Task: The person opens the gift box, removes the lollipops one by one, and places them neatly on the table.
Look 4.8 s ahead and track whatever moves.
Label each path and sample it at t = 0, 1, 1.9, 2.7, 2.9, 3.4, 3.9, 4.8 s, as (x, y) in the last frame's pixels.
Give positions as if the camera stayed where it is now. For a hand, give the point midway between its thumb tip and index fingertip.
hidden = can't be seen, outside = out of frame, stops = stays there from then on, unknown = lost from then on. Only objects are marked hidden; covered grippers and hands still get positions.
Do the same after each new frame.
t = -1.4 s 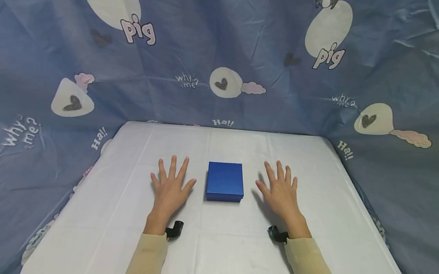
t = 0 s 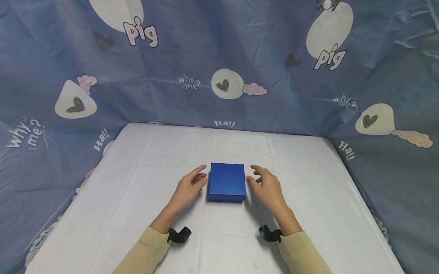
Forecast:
blue gift box lid: (227, 180) (227, 180) (228, 178) (224, 172) (221, 171) (211, 168) (200, 165) (177, 168)
left hand: (201, 172) (205, 179) (206, 177) (201, 170) (198, 169) (187, 165) (176, 162) (149, 167)
right hand: (245, 172) (238, 176) (239, 173) (236, 166) (234, 164) (224, 160) (214, 159) (192, 168)

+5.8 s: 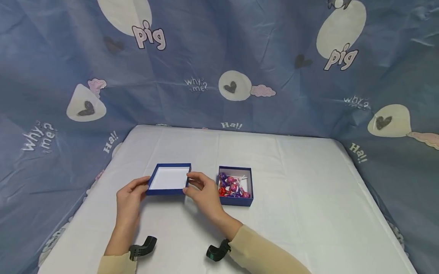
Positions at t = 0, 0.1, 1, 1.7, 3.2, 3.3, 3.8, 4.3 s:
left hand: (143, 181) (143, 182) (143, 189) (142, 184) (201, 178) (205, 179) (214, 180) (216, 183)
right hand: (181, 182) (180, 184) (179, 189) (179, 187) (223, 173) (225, 174) (233, 176) (235, 180)

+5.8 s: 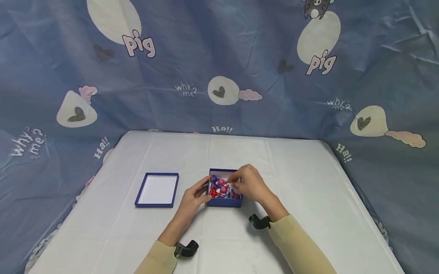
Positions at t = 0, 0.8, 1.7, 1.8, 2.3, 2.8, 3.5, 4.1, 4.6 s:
purple lollipop: (228, 195) (227, 193) (231, 180) (233, 178) (241, 171) (248, 169) (249, 174) stops
right hand: (226, 183) (225, 186) (236, 170) (239, 168) (248, 163) (254, 162) (257, 167) (257, 175) (256, 177)

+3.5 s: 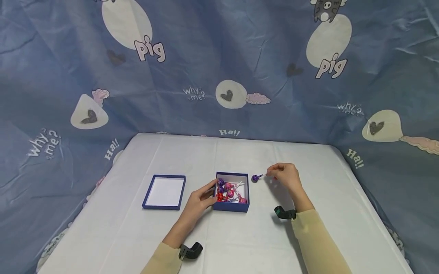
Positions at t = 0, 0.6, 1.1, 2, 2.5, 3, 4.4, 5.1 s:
right hand: (264, 171) (264, 179) (263, 181) (266, 176) (258, 172) (247, 174) (230, 189) (231, 187)

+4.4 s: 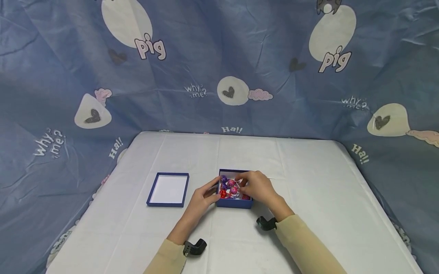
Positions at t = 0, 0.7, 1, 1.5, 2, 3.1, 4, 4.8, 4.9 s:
pink lollipop: (246, 197) (245, 197) (243, 197) (243, 194) (243, 187) (249, 179) (258, 181) stops
right hand: (232, 186) (234, 184) (237, 184) (241, 185) (246, 179) (253, 173) (264, 178) (263, 185) (263, 185)

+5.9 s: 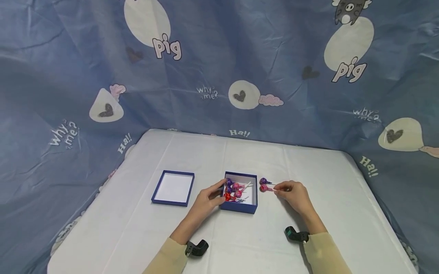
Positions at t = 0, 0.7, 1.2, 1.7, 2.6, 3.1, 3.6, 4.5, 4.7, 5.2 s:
right hand: (271, 190) (273, 189) (270, 181) (254, 179) (240, 186) (241, 188) (243, 190) (243, 190) (243, 189) (244, 185)

